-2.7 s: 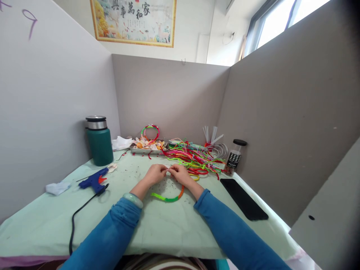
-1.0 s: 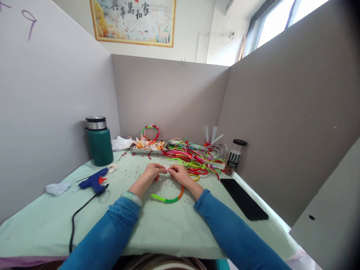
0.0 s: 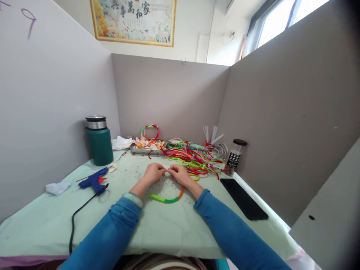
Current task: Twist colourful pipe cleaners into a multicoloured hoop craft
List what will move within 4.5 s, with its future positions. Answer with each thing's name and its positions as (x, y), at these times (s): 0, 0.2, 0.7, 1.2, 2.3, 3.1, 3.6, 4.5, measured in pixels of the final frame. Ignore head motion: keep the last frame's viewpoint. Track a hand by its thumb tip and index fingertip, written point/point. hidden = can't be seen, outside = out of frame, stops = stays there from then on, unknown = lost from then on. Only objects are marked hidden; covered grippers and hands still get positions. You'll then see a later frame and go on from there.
multicoloured pipe cleaner hoop: (181, 194) (181, 194) (181, 193) (179, 190) stops
left hand: (166, 170)/(165, 175) (166, 170)/(166, 174) (166, 170)/(166, 172) (164, 167)/(163, 170) (164, 167)/(164, 171) (165, 162)/(163, 166) (165, 162)/(163, 165) (163, 160)/(163, 166)
right hand: (168, 171)/(169, 173) (168, 170)/(169, 173) (169, 169)/(170, 175) (169, 168)/(169, 170) (173, 165)/(171, 170) (208, 156)/(207, 154) (198, 164)/(196, 161) (197, 162)/(196, 161)

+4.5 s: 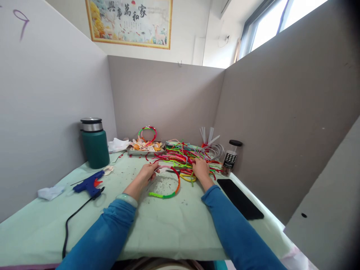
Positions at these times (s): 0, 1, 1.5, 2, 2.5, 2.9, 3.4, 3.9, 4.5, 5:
left hand: (160, 161)/(160, 168) (162, 165)/(159, 170) (162, 163)/(160, 170) (164, 167)/(161, 170) stops
right hand: (194, 163)/(193, 162) (189, 165)/(188, 165) (189, 167)/(188, 166) (190, 165)/(188, 165) (195, 159)/(192, 159) (194, 164)/(192, 166) (193, 164)/(191, 164) (186, 161)/(183, 159) (186, 163)/(185, 162) (190, 157)/(189, 157)

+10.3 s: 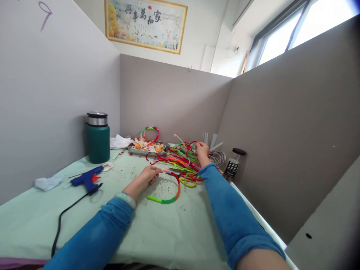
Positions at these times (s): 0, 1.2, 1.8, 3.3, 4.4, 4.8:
red pipe cleaner: (193, 143) (159, 164) (158, 161) (150, 176) (172, 165) (171, 164)
left hand: (164, 169)/(160, 172) (162, 164)/(159, 166) (151, 161)/(150, 161) (161, 162)/(157, 167) (165, 169)/(163, 173) (159, 170)/(157, 173)
right hand: (195, 146)/(193, 146) (161, 171)/(159, 170) (189, 169)/(185, 167) (171, 168)/(167, 163) (185, 160)/(186, 163) (189, 161)/(189, 163)

